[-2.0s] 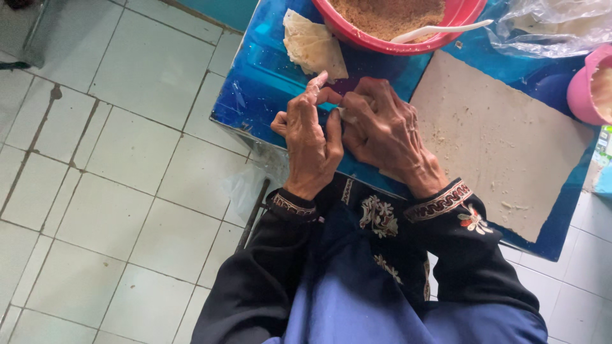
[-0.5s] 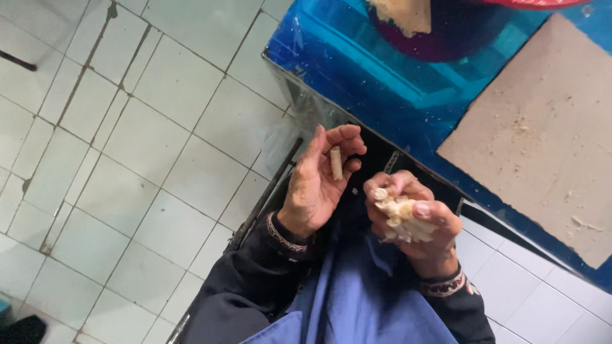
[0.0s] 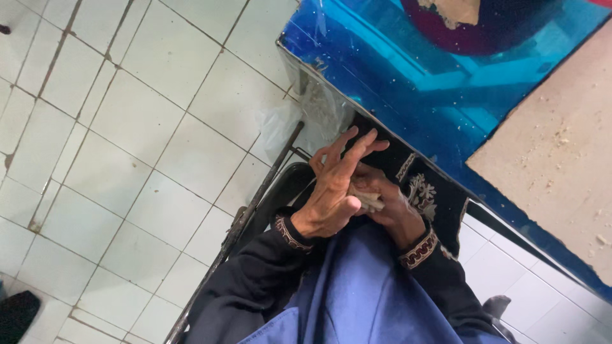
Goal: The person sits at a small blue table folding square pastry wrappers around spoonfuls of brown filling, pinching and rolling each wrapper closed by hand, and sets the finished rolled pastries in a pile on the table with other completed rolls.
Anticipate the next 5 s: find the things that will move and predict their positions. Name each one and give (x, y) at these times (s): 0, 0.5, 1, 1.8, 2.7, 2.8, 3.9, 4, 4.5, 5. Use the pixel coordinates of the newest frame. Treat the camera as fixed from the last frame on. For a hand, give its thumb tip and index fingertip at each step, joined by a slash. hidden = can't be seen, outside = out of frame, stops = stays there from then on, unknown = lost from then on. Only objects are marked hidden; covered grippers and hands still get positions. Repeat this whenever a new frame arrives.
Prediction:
bunch of rolled pastries: (365, 199) (384, 172) (366, 126) (333, 106) hidden hidden hidden hidden hidden hidden
clear plastic bag of pastry rolls: (304, 119) (304, 119) (304, 119) (308, 103) (332, 153) stops
stack of square pastry wrappers: (451, 10) (451, 10) (451, 10) (451, 10) (451, 10) outside (554, 276) (561, 285) (538, 271) (535, 276)
left hand: (362, 203)/(367, 133) (349, 122)/(331, 92) (340, 124)/(341, 104) (312, 113)/(313, 104) (386, 32)/outside (428, 7)/outside (543, 244)/(549, 243) (543, 264)/(552, 252) (521, 256)/(528, 251) (526, 278)/(532, 261)
right hand: (362, 182)/(339, 169) (397, 169)/(372, 152) (378, 104)/(351, 104) (337, 83)/(337, 86) (369, 235)/(367, 228) (393, 245)/(393, 237) (559, 315)/(600, 329) (539, 301)/(585, 309) (527, 277)/(556, 280) (537, 285)/(553, 281)

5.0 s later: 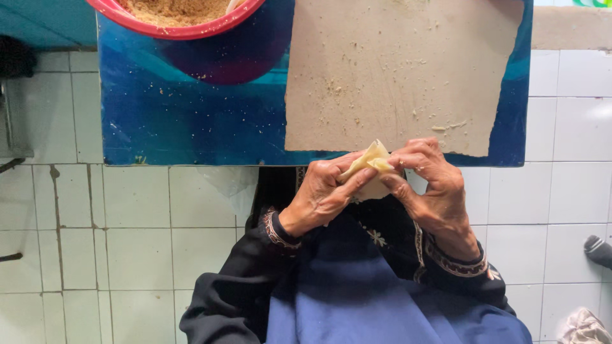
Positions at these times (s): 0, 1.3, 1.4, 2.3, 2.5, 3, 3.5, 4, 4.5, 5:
stack of square pastry wrappers: (370, 169) (311, 30) (313, 29) (336, 25) (333, 26) (314, 13) (318, 17) (328, 17) (328, 13) (338, 30)
square pastry wrapper: hidden hidden hidden hidden (340, 9) outside (378, 5) outside stops
left hand: (373, 175)/(379, 158) (306, 27)/(303, 11) (306, 26)/(302, 9) (320, 29)/(348, 21) (321, 28)/(346, 19) (295, 17)/(320, 2) (298, 19)/(322, 5) (290, 8)/(337, 11) (323, 27)/(347, 17) (332, 33)/(345, 12)
right hand: (385, 174)/(390, 164) (410, 31)/(409, 21) (418, 27)/(413, 18) (355, 53)/(351, 37) (373, 28)/(370, 21) outside (399, 39)/(392, 30) (354, 47)/(355, 25) (346, 22)/(351, 13) outside

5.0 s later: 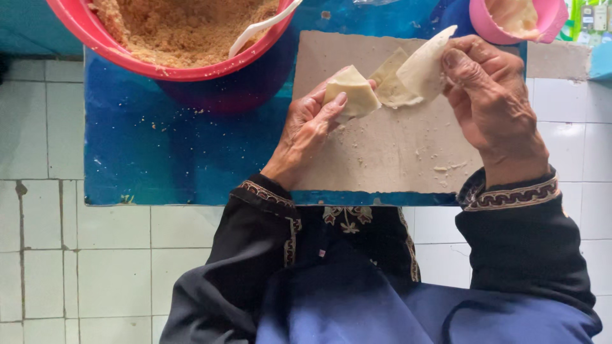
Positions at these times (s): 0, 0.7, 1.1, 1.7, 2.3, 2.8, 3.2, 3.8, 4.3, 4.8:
stack of square pastry wrappers: (352, 93) (348, 90) (351, 91) (351, 88) (358, 81) (360, 104) (360, 104) (360, 104) (358, 103) (357, 93)
square pastry wrapper: (426, 67) (401, 86) stops
square pastry wrapper: hidden hidden hidden hidden (364, 78) (420, 91) (431, 61) (406, 108) (403, 104) (404, 101)
left hand: (346, 95)/(357, 73) (339, 90)/(351, 68) (334, 84)/(357, 71) (349, 98)/(354, 72) (355, 97)/(365, 87) (353, 94)/(369, 83) (350, 90)/(369, 79) (350, 90)/(367, 79) (345, 88)/(363, 75) (303, 81)/(357, 62)
right hand: (453, 52)/(439, 57) (411, 107)/(417, 107) (405, 118)/(412, 99) (370, 93)/(378, 86) (375, 94)/(379, 74) (448, 82)/(453, 59) (434, 80)/(440, 63) (415, 121)/(414, 118) (409, 127)/(410, 109) (352, 124)/(363, 101)

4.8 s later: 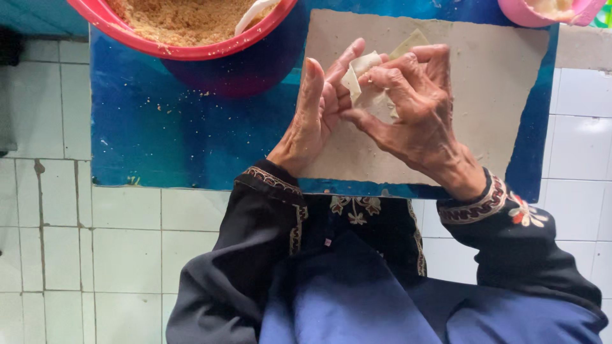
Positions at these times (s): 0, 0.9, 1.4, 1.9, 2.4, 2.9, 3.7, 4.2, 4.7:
square pastry wrapper: hidden (401, 107) (415, 93) (420, 108) (420, 117) stops
left hand: (306, 62)/(366, 43) (381, 109)/(386, 87) (389, 130)/(394, 87) (390, 158)/(402, 117) (391, 161)/(400, 118) (392, 158)/(398, 114) (393, 156)/(397, 111) (390, 151)/(394, 90) (382, 153)/(390, 96)
right hand: (358, 110)/(370, 85) (418, 106)/(411, 95) (429, 103)/(429, 105) (425, 123)/(419, 118) (448, 108)/(451, 90) (524, 37)/(533, 23) (554, 24)/(555, 18) (505, 55)/(522, 36) (458, 107)/(461, 85)

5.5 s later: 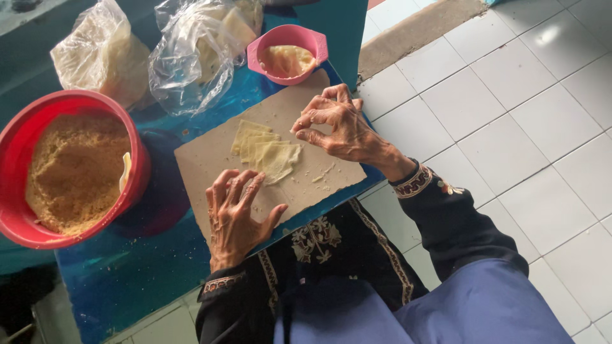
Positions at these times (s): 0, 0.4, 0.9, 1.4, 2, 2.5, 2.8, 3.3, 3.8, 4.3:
left hand: (284, 207)/(262, 176) (294, 212)/(270, 181) (299, 212)/(274, 171) (294, 209)/(270, 167) (291, 209)/(268, 167) (290, 207)/(266, 168) (289, 207)/(265, 167) (288, 206)/(257, 168) stops
right hand: (300, 142)/(298, 132) (308, 148)/(306, 141) (281, 159)/(281, 149) (263, 139)/(267, 115) (255, 115)/(260, 106) (266, 134)/(268, 117) (251, 126)/(257, 105) (258, 137)/(250, 133) (285, 134)/(264, 139) (302, 144)/(271, 147)

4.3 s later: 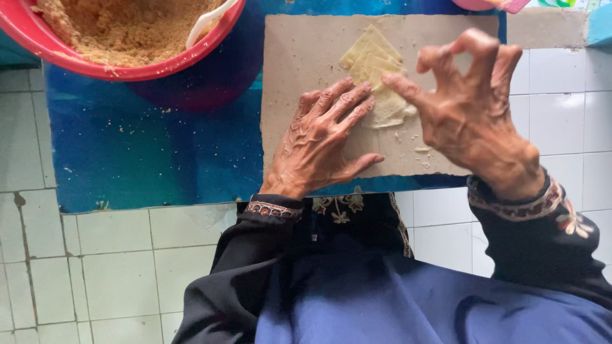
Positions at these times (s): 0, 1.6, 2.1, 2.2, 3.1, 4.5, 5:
right hand: (430, 93)/(395, 77) (468, 27)/(474, 9) (416, 113)/(386, 98) (420, 114)/(390, 96) (448, 77)/(418, 56) (434, 63)/(403, 35) (442, 99)/(410, 88)

